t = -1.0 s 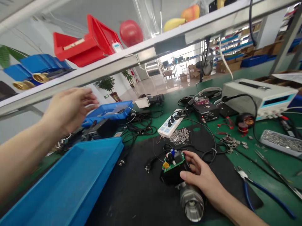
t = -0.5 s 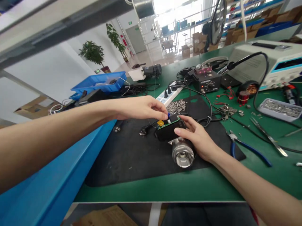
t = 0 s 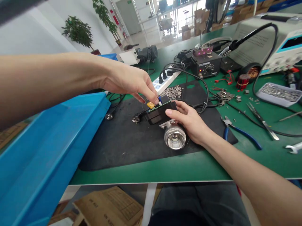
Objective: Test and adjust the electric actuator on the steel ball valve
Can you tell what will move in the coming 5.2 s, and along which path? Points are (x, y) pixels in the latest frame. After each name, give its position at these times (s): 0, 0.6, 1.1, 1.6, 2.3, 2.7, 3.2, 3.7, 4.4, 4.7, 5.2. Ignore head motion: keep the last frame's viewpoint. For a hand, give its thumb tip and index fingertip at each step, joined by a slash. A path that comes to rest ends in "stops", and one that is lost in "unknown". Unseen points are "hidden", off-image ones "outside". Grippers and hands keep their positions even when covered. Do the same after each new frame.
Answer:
steel ball valve with black electric actuator: (168, 122) (169, 123) (168, 123) (169, 123) (168, 123) (168, 123) (169, 123) (171, 114) stops
black power plug with cord: (137, 118) (137, 118) (137, 118) (137, 118) (137, 118) (137, 118) (137, 118) (136, 118) (137, 123) (137, 125) (141, 94)
left hand: (154, 101)/(158, 100) (153, 103)/(157, 103) (152, 102)/(155, 102) (161, 105)/(154, 109) (160, 104)/(152, 109) (159, 104)/(151, 108) (157, 95)/(154, 97) (138, 110)/(139, 109) (138, 114)/(138, 116) (140, 111)/(137, 114) (142, 95)/(140, 97)
right hand: (167, 112)/(169, 103) (168, 113)/(170, 103) (168, 114)/(170, 102) (167, 114)/(170, 102) (167, 114)/(170, 102) (167, 115)/(170, 103) (168, 112)/(171, 101) (173, 101)/(175, 103) (174, 100)/(176, 102) (173, 99)/(176, 102) (174, 99)/(175, 100)

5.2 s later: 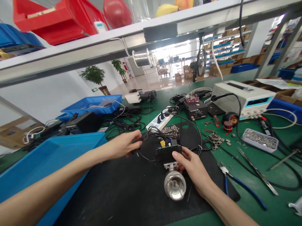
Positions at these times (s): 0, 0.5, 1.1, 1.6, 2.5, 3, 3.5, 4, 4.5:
black power plug with cord: (142, 137) (151, 120) (156, 123) stops
left hand: (144, 143)/(141, 143) (155, 123)/(154, 120) (157, 126)/(157, 124) stops
right hand: (173, 152)/(174, 148) (173, 152)/(176, 147) (173, 151)/(176, 147) (174, 152)/(180, 147) stops

